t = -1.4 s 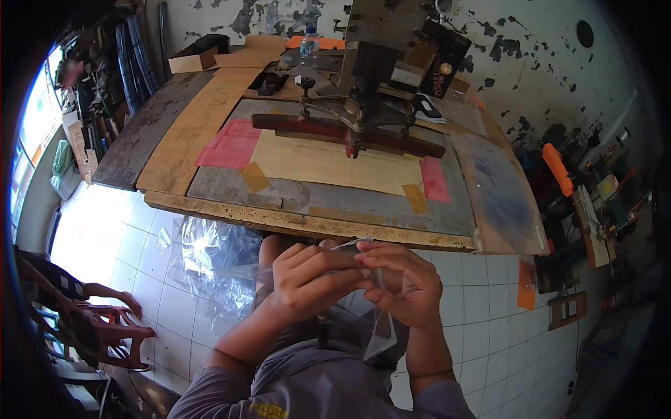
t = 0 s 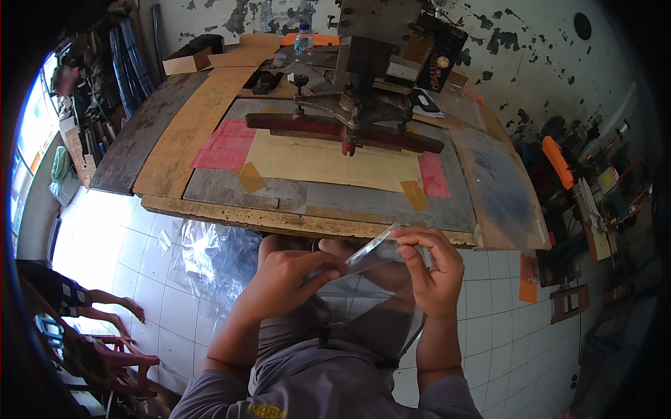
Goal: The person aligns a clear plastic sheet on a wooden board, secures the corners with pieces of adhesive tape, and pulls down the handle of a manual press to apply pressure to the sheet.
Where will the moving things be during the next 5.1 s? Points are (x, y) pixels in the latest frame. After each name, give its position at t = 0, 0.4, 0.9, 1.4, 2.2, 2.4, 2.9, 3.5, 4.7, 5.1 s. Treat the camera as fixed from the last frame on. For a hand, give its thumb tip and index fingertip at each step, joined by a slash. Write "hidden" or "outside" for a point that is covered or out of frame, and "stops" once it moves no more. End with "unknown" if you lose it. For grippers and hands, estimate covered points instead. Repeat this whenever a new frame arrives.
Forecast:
clear plastic sheet: (362, 295) (361, 293) (354, 283) (356, 283) (357, 258) (353, 248) (349, 244) (346, 240) (351, 240) (339, 241)
left hand: (336, 276)/(331, 270) (332, 272)/(325, 263) (324, 262)/(320, 252) (326, 261)/(323, 252) (306, 220)/(297, 214) (302, 193)/(295, 185) (300, 196)/(296, 168) (292, 192)/(290, 171) (288, 190)/(291, 185) (280, 184)/(283, 177)
right hand: (399, 247)/(401, 240) (394, 257)/(399, 243) (395, 243)/(398, 230) (398, 237)/(400, 227) (432, 204)/(427, 203) (437, 200)/(432, 198) (426, 199)/(421, 202) (426, 200)/(422, 202) (423, 207)/(422, 199) (404, 232)/(409, 222)

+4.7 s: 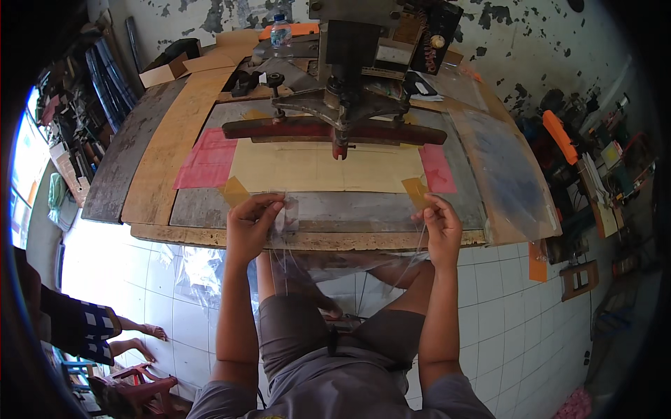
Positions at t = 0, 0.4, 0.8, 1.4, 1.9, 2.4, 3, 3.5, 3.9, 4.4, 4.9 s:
clear plastic sheet: (351, 253) (337, 257) (336, 261) (337, 261) (339, 259) (343, 256) (342, 257) (346, 257) (344, 256) stops
left hand: (277, 205)/(280, 198) (268, 200)/(270, 190) (268, 199)/(271, 189) (267, 198)/(270, 188) (264, 200)/(265, 188) (274, 206)/(271, 183) (271, 205)/(270, 185) (269, 203)/(268, 184) (269, 204)/(267, 185) (275, 203)/(274, 183) (275, 201)/(280, 189)
right hand: (428, 209)/(425, 199) (409, 240)/(413, 228) (410, 248)/(421, 239) (413, 243)/(414, 241) (419, 228)/(423, 227) (429, 216)/(430, 211) (428, 216)/(431, 208) (434, 216)/(435, 202) (430, 212)/(430, 210) stops

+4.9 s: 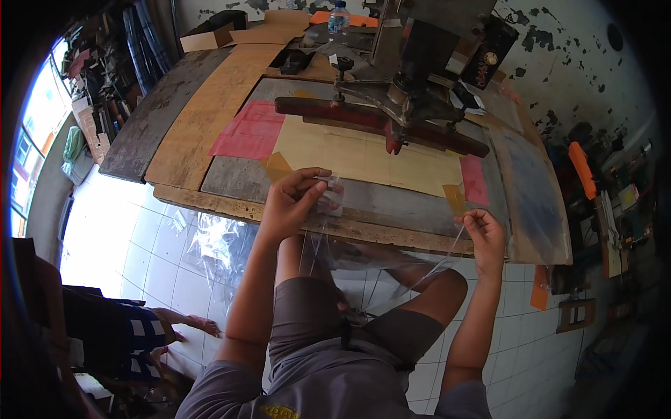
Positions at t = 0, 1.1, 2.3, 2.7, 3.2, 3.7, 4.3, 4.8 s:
clear plastic sheet: (377, 249) (375, 247) (380, 249) (372, 241) (383, 248) (376, 220) (380, 213) (386, 206)
left hand: (322, 183)/(328, 172) (314, 179)/(319, 173) (307, 190)/(311, 185) (295, 212)/(298, 208) (311, 175)/(312, 173) (322, 151)/(322, 142) (318, 156)/(322, 150) (318, 152)/(325, 145)
right hand: (466, 216)/(465, 216) (461, 218)/(459, 217) (453, 235)/(451, 232) (442, 243)/(445, 240) (463, 198)/(462, 200) (434, 169)/(438, 169) (440, 178)/(439, 176) (443, 174)/(440, 166)

